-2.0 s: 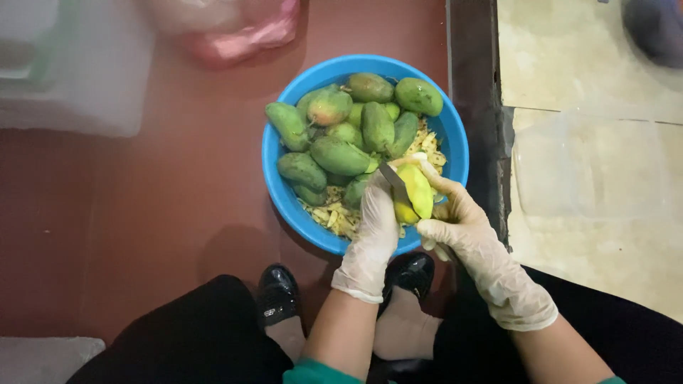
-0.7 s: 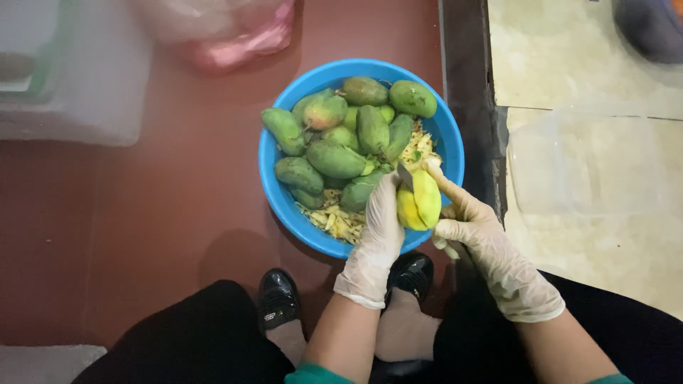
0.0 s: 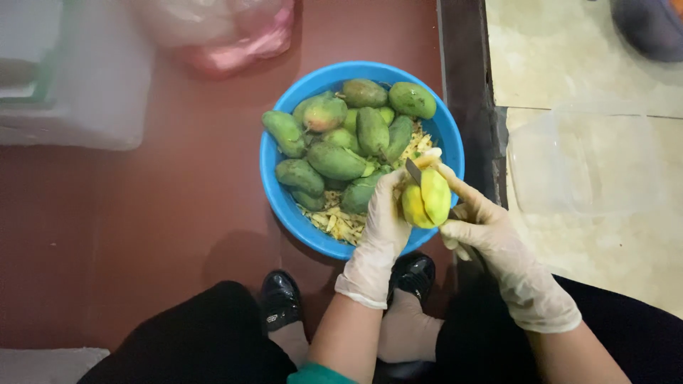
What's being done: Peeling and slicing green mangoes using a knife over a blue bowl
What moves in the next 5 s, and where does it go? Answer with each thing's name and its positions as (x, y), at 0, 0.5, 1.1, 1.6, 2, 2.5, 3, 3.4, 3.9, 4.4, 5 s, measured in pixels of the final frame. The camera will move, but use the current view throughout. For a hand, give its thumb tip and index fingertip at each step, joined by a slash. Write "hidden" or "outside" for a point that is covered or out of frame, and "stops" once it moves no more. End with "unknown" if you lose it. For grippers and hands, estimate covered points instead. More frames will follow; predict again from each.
dark-bladed knife: (417, 177) (425, 180) (459, 220) (461, 220) (466, 178) (591, 218) (561, 272) (483, 237) (482, 235) (489, 217) (503, 214)
peeled mango: (426, 198) (438, 205) (432, 209) (433, 213) (460, 221) (541, 193) (483, 182) (443, 169) (446, 172) (460, 186) (468, 192)
pale green mango slice: hidden hidden hidden hidden hidden (633, 189) (588, 181) stops
left hand: (408, 164)/(433, 155) (450, 194)/(443, 166) (444, 195)/(443, 168) (444, 199)/(443, 173) (470, 216)/(468, 181) (550, 176)/(546, 149) (472, 151)/(499, 142) (427, 140)/(457, 129) (427, 144)/(455, 136) (443, 153)/(463, 146) (450, 160)/(471, 160)
right hand: (440, 232)/(442, 170) (444, 236)/(453, 171) (439, 239)/(439, 171) (447, 234)/(448, 180) (461, 229)/(469, 182) (576, 206)/(568, 172) (539, 225)/(546, 175) (479, 269)/(493, 198) (478, 261)/(487, 196) (473, 231)/(487, 171) (489, 228)/(501, 175)

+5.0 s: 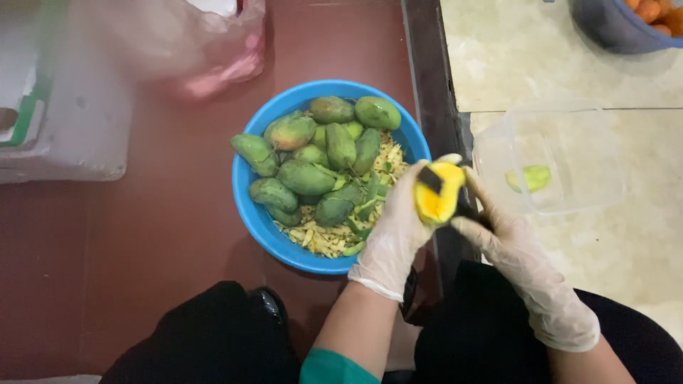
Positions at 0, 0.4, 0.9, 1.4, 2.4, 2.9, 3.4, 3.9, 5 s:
dark-bladed knife: (467, 212) (466, 209) (498, 201) (549, 206) (438, 227) (440, 212) (445, 207) (456, 205) (491, 225)
peeled mango: (439, 193) (426, 190) (460, 203) (465, 202) (417, 182) (435, 189) (437, 189) (435, 197) (462, 211)
thin yellow mango slice: hidden hidden (479, 196) (584, 160) (504, 177) stops
left hand: (419, 163)/(439, 162) (411, 153)/(434, 153) (442, 170)/(460, 176) (448, 172)/(477, 175) (399, 158)/(433, 154) (406, 168)/(422, 167) (412, 175)/(431, 176) (435, 207)/(423, 182) (453, 180)/(468, 188)
right hand: (455, 227)/(463, 175) (455, 225)/(465, 175) (487, 213)/(486, 169) (572, 169)/(531, 176) (439, 250)/(446, 187) (435, 232)/(449, 170) (438, 227)/(451, 168) (447, 221)/(462, 165) (481, 198)/(476, 179)

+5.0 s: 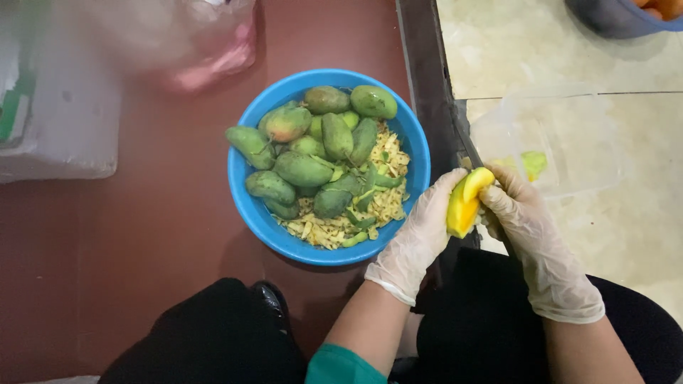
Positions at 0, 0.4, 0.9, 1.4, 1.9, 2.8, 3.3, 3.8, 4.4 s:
dark-bladed knife: (493, 219) (499, 213) (501, 217) (553, 194) (442, 216) (433, 223) (432, 219) stops
peeled mango: (464, 205) (467, 205) (467, 212) (455, 187) (419, 168) (423, 188) (423, 183) stops
small orange-yellow mango slice: (478, 181) (488, 178) (486, 173) (507, 181) (528, 189) stops
left hand: (455, 173)/(469, 182) (459, 172)/(478, 172) (467, 180)/(480, 190) (435, 159)/(455, 156) (400, 154)/(405, 138) (420, 156)/(430, 166) (417, 155)/(418, 146) (417, 152)/(417, 151) (415, 151)/(422, 144)
right hand: (483, 191)/(478, 172) (497, 180)/(477, 175) (494, 181)/(478, 158) (577, 159)/(532, 160) (445, 246)/(447, 181) (435, 246)/(436, 189) (425, 239)/(435, 175) (430, 239)/(433, 175) (430, 232)/(436, 177)

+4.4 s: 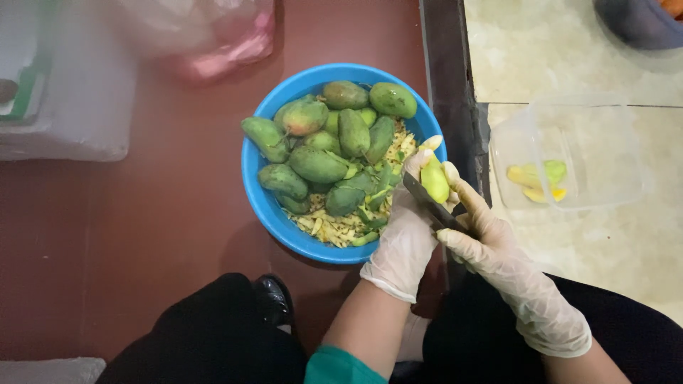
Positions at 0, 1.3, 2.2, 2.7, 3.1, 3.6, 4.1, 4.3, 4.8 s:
dark-bladed knife: (446, 218) (433, 198) (468, 191) (465, 190) (475, 190) (462, 167) (487, 210) (489, 211) (491, 213)
peeled mango: (434, 180) (443, 193) (469, 178) (468, 181) (479, 182) (467, 193) (465, 188) (465, 190) (463, 195)
left hand: (432, 151)/(439, 144) (430, 156)/(448, 150) (481, 211)/(460, 133) (484, 205)/(468, 142) (487, 208)/(476, 142) (462, 179)/(468, 168) (462, 161)/(484, 180) (473, 173)/(476, 184) (468, 177)/(471, 200)
right hand: (443, 234)/(452, 178) (446, 224)/(453, 169) (458, 231)/(472, 147) (459, 233)/(466, 145) (465, 231)/(482, 148) (463, 230)/(483, 154) (467, 213)/(493, 149) (472, 218)/(486, 160) (477, 231)/(487, 192)

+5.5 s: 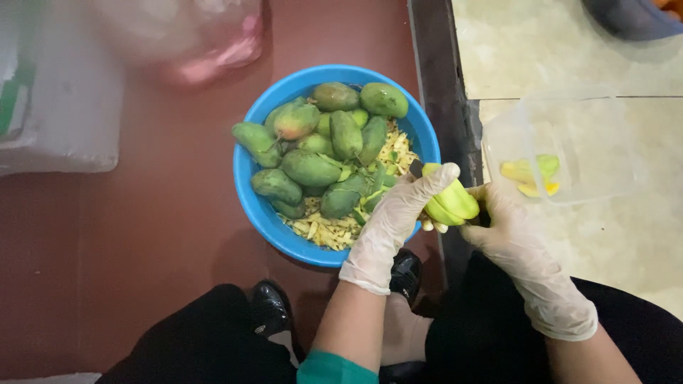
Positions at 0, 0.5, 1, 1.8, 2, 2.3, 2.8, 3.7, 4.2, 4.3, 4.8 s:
dark-bladed knife: (477, 217) (470, 218) (487, 213) (589, 220) (604, 216) (597, 211) (550, 210) (462, 259) (463, 254) (467, 248) (475, 242)
peeled mango: (448, 196) (441, 192) (459, 188) (540, 190) (532, 189) (514, 189) (488, 222) (428, 185) (442, 194) (450, 197) (456, 209)
curved yellow mango slice: hidden hidden hidden (584, 156) (569, 148) (548, 138) stops
left hand: (450, 170)/(444, 188) (438, 172)/(435, 183) (463, 174)/(456, 180) (534, 173)/(539, 178) (526, 180)/(533, 180) (479, 167)/(513, 174) (474, 178)/(503, 171) (400, 149)/(426, 130) (416, 155)/(446, 139) (424, 159)/(456, 145) (432, 169)/(456, 161)
right hand: (466, 229)/(465, 198) (453, 231)/(455, 201) (460, 219)/(472, 190) (562, 222)/(569, 197) (597, 189)/(584, 178) (590, 188)/(561, 181) (528, 217)/(529, 159) (461, 287)/(475, 222) (460, 276)/(471, 215) (464, 273)/(478, 213) (468, 265)/(485, 211)

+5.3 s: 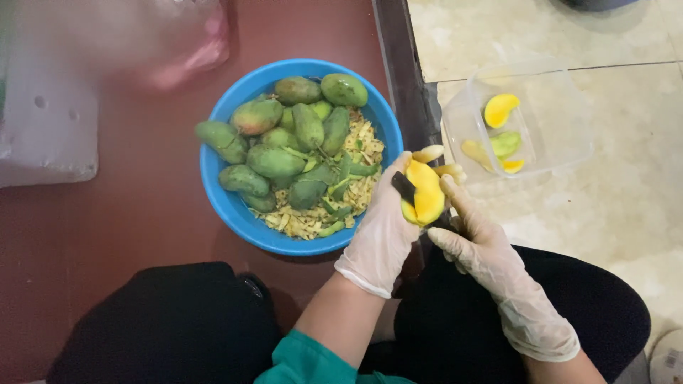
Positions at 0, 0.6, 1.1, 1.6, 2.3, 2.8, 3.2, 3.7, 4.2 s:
dark-bladed knife: (440, 220) (506, 212) (514, 225) (518, 224) (506, 214) (508, 206) (506, 202) (505, 163) (517, 150)
peeled mango: (423, 193) (490, 178) (499, 189) (506, 192) (485, 193) (486, 196) (480, 199) (504, 180) (494, 172)
left hand: (406, 153)/(431, 150) (486, 189)/(478, 147) (483, 207)/(488, 167) (484, 217)/(495, 206) (465, 201)/(463, 196) (464, 205)/(473, 195) (457, 201)/(469, 193) (486, 179)/(502, 170) (473, 179)/(486, 167)
right hand: (434, 235)/(449, 181) (465, 228)/(501, 157) (494, 239)/(519, 161) (501, 245)/(521, 170) (497, 232)/(502, 179) (491, 223)/(493, 155) (492, 222)/(487, 161) (514, 196)/(509, 155) (515, 191)/(513, 154)

